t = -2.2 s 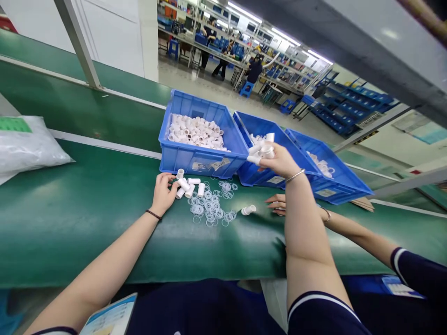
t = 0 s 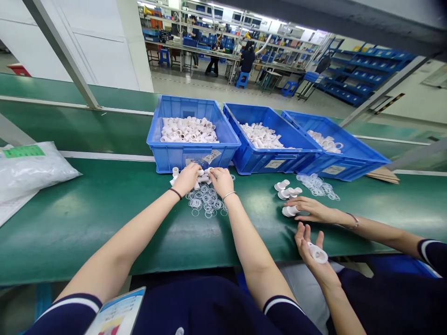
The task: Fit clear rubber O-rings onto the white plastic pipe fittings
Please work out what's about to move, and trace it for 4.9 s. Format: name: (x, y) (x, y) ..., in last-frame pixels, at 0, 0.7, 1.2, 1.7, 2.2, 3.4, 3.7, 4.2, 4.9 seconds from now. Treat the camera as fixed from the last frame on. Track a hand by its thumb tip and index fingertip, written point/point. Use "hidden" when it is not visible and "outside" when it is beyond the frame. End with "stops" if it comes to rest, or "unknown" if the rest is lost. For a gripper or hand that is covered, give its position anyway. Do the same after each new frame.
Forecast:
left hand: (198, 174)/(203, 172) (177, 189)/(183, 182) (182, 188)/(186, 188) (185, 189)/(179, 182) (194, 202)/(192, 197) (193, 202)/(193, 202) (191, 199)/(191, 199) (187, 194)/(192, 199) (187, 195)/(189, 201)
right hand: (209, 174)/(208, 173) (226, 198)/(229, 191) (217, 186)/(219, 185) (213, 193)/(212, 194) (197, 197)/(197, 198) (195, 205)/(197, 205) (194, 203)/(194, 204) (194, 203)/(194, 200) (204, 194)/(203, 191)

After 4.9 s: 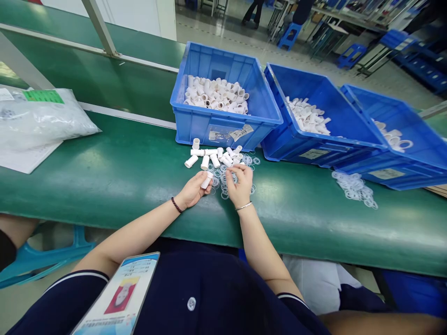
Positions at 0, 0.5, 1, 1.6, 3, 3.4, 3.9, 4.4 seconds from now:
small white plastic insert: (241, 168) (240, 168) (224, 179) (215, 173) (217, 189) (214, 183) (210, 175) (210, 175)
clear rubber O-ring: hidden hidden hidden (221, 172) (219, 185) (214, 182) (210, 175) hidden
left hand: (209, 171)/(209, 178) (210, 173)/(215, 180) (218, 188)/(218, 181) (214, 179)/(214, 172) (214, 194)/(219, 186) (215, 185)/(215, 182) (209, 176)/(210, 176) (207, 172)/(212, 173)
right hand: (226, 173)/(225, 170) (233, 170)/(238, 164) (232, 171)/(225, 177) (223, 175)/(220, 176) (218, 181)/(219, 182) (216, 186)/(217, 186) (216, 179)/(214, 179) (215, 182)/(213, 180)

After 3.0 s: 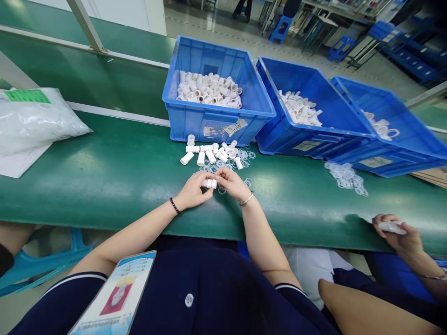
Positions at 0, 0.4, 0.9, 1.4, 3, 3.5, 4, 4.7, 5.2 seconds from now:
white plastic pipe fitting: (209, 183) (206, 179) (202, 178) (204, 178) (314, 178) stops
small white plastic insert: (214, 184) (210, 179) (206, 171) (206, 170) hidden hidden hidden hidden hidden
clear rubber O-ring: (215, 181) (210, 178) (206, 171) hidden hidden hidden hidden hidden hidden
left hand: (211, 189)/(215, 181) (211, 181)/(211, 177) (205, 171)/(206, 172) (203, 168)/(208, 169) unknown
right hand: (214, 177)/(215, 178) (213, 182)/(214, 181) (212, 175)/(210, 175) (212, 177)/(209, 175) (279, 177)/(278, 172) (267, 184)/(265, 183) (267, 185)/(265, 184) (267, 184)/(265, 184) (266, 181)/(265, 183)

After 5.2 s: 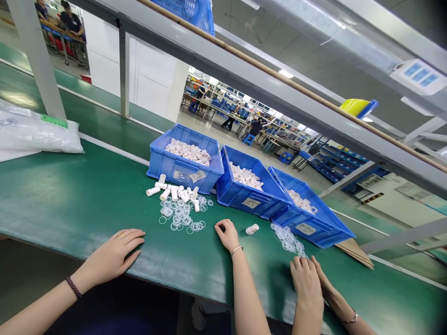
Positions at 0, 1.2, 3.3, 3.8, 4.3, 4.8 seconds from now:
white plastic pipe fitting: (153, 191) (153, 191) hidden (176, 206) stops
right hand: (217, 225)/(217, 227) (231, 215)/(228, 215) (176, 207)/(178, 207) (180, 202)/(180, 205) (176, 208)/(178, 209) (179, 208)/(177, 207)

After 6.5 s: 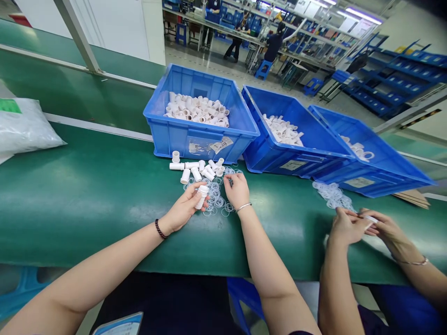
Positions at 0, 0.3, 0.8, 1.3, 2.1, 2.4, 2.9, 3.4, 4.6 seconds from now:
white plastic pipe fitting: (201, 196) (202, 194) (201, 196) (199, 197) (201, 198) (203, 201) (199, 201) (198, 202) (209, 188)
small white plastic insert: (204, 189) (206, 192) (206, 193) (204, 196) hidden hidden (203, 193) (201, 193) (216, 190)
left hand: (204, 191)/(207, 184) (206, 197)/(209, 187) (206, 201)/(207, 190) (206, 201)/(206, 192) (206, 199)/(205, 195) (207, 199)/(207, 198) (201, 191)/(204, 192) (198, 189)/(206, 193) (203, 191)/(203, 185)
right hand: (224, 179)/(224, 179) (224, 179)/(223, 180) (223, 178)/(222, 179) (210, 195)/(209, 196) (210, 194)/(210, 194) (209, 203)/(210, 202) (207, 198)/(209, 196) (205, 201)/(207, 197) (213, 195)/(213, 191)

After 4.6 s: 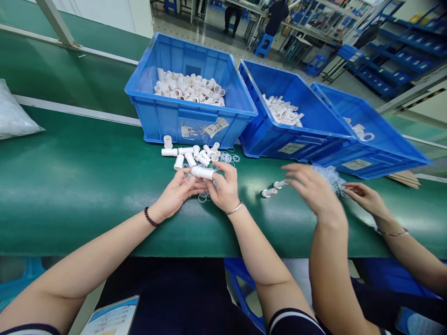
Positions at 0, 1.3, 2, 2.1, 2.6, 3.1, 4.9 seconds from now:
white plastic pipe fitting: (203, 173) (268, 193) stops
white plastic pipe fitting: (179, 162) (173, 165) (191, 182) (192, 184) (192, 176) (193, 179) (266, 193)
white plastic pipe fitting: (169, 152) (166, 154) (161, 172) (161, 172) (161, 172) (161, 172) (181, 182)
left hand: (196, 177)/(197, 170) (172, 152)/(176, 159) (198, 184)/(195, 182) (197, 187)/(194, 186) (193, 175)/(193, 176) (195, 176)/(194, 179) (188, 170)/(191, 172)
right hand: (208, 180)/(207, 177) (212, 167)/(211, 167) (200, 177)/(199, 179) (201, 178)/(199, 180) (200, 178)/(200, 176) (199, 180)/(200, 184) (174, 158)/(175, 146)

